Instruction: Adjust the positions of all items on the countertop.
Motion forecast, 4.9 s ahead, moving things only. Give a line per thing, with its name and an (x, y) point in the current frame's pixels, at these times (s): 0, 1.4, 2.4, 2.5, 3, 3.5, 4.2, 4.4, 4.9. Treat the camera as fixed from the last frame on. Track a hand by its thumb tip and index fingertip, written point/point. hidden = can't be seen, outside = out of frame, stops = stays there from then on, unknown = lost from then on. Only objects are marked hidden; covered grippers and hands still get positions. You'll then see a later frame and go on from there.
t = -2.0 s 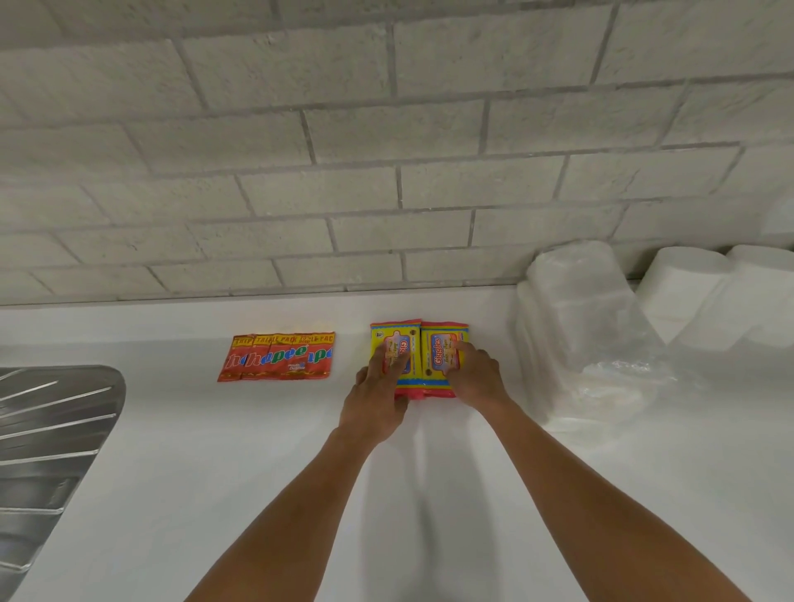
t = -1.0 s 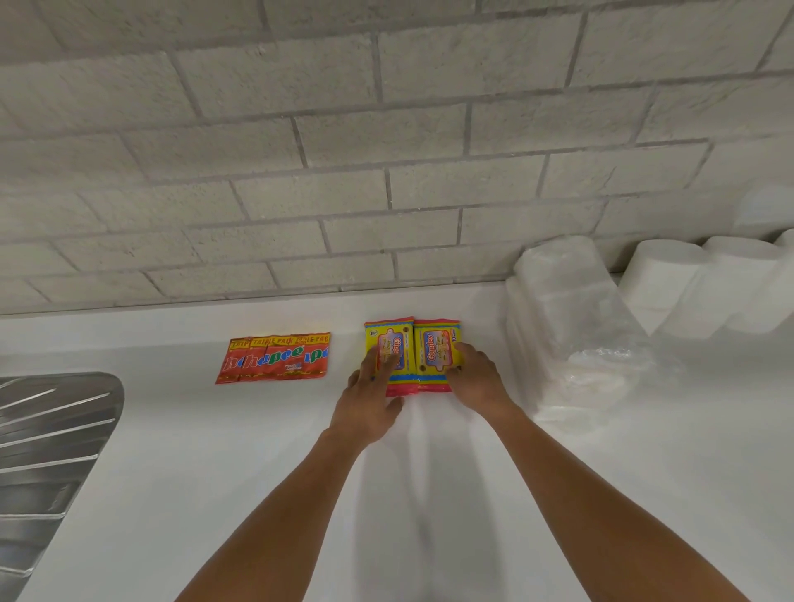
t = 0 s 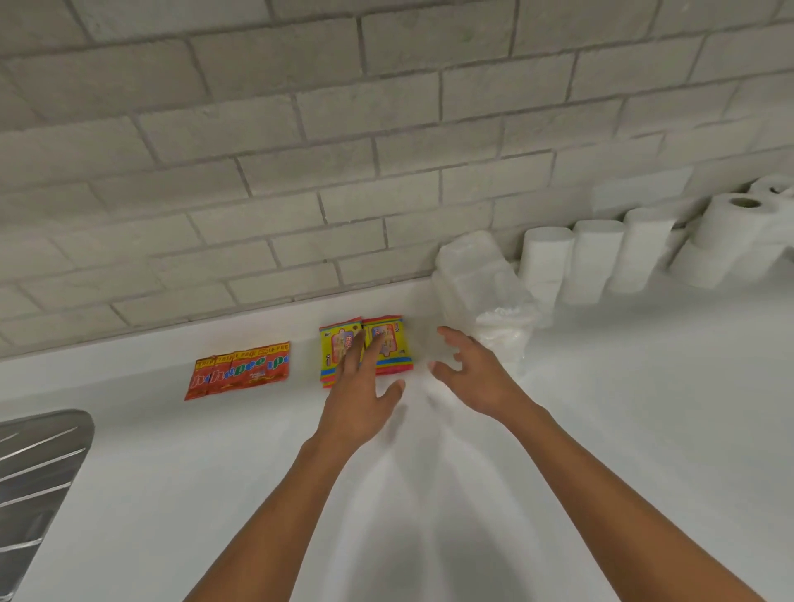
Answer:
narrow white paper roll stack: (543, 268) (543, 268) (547, 260) (548, 261) (550, 261) (536, 267) (540, 266) (541, 271) (568, 268)
left hand: (400, 379)/(379, 330) (634, 300)/(584, 265) (600, 262)/(531, 251) (599, 258)/(530, 254) (598, 261)/(536, 257) (571, 269)/(526, 262) (579, 272)/(529, 260) (582, 281)/(531, 265) (607, 281)/(567, 260)
right hand: (431, 362)/(440, 326) (692, 311)/(698, 287) (647, 264)/(653, 238) (643, 264)/(646, 242) (637, 265)/(642, 245) (642, 262)/(657, 248) (633, 268)/(640, 255) stops

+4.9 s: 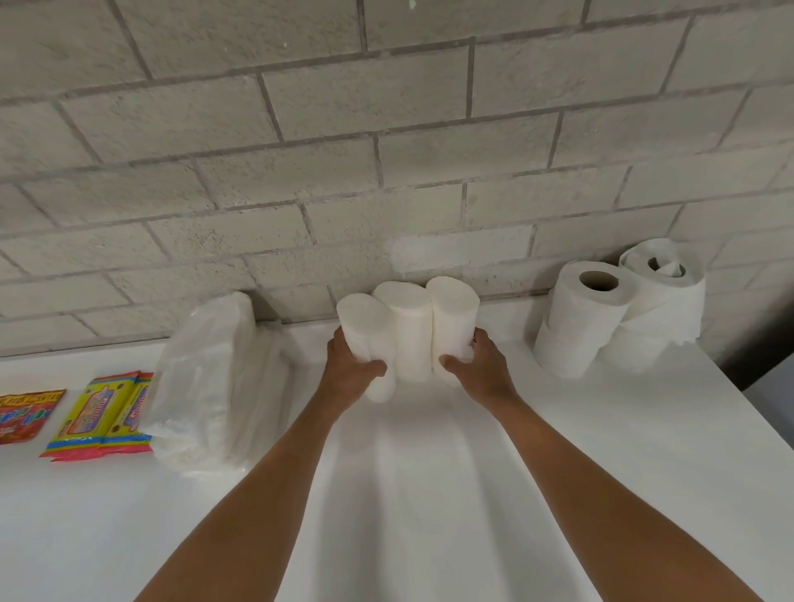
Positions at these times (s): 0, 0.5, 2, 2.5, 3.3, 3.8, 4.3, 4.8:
plastic-wrapped white napkin packs: (212, 385) (212, 385) (212, 385) (212, 385) (212, 385) (217, 391) (236, 387) (256, 387)
narrow white paper roll stack: (367, 341) (368, 337) (393, 329) (389, 336) stops
narrow white paper roll stack: (408, 329) (408, 334) (431, 332) stops
narrow white paper roll stack: (453, 325) (453, 338) (472, 326) stops
left hand: (391, 372)/(366, 331) (383, 369)/(368, 321) (413, 362)/(386, 318) (399, 376)/(356, 336) (137, 364)/(111, 327) (142, 381)/(163, 372) (171, 382)/(223, 388) (193, 380)/(244, 382)
right hand: (441, 358)/(464, 333) (440, 373)/(462, 341) (455, 350)/(480, 328) (457, 379)/(499, 348) (237, 357)/(273, 333) (222, 369)/(250, 373) (253, 374)/(224, 385) (274, 370)/(249, 377)

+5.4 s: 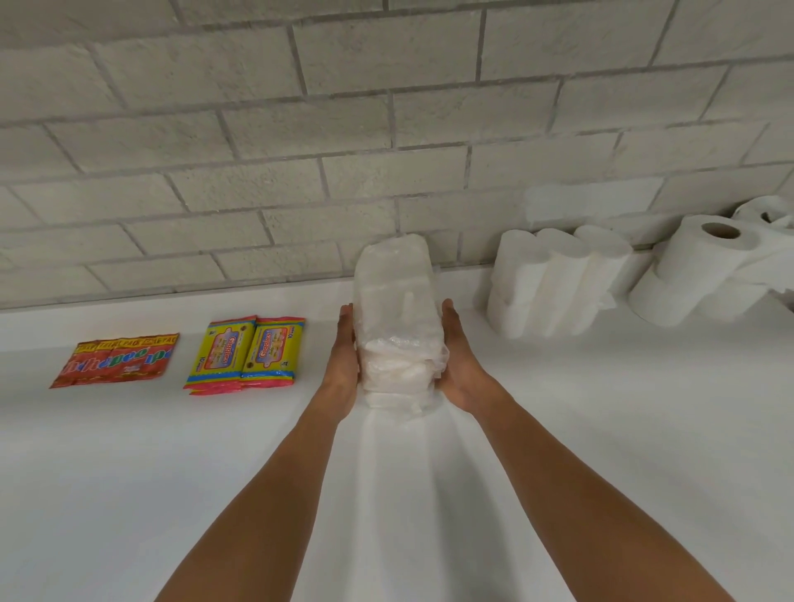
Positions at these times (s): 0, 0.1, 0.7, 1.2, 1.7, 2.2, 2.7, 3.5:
left hand: (348, 306)/(381, 314) (336, 302)/(347, 301) (430, 290)/(405, 245) (667, 256)/(641, 187) (769, 260)/(721, 195) (747, 280)/(670, 234) (742, 280)/(682, 245) (744, 284)/(690, 244)
right hand: (447, 298)/(408, 317) (456, 298)/(434, 320) (516, 324)/(519, 304) (726, 288)/(722, 261) outside (776, 271)/outside (742, 277)/(747, 239) (736, 276)/(746, 249)

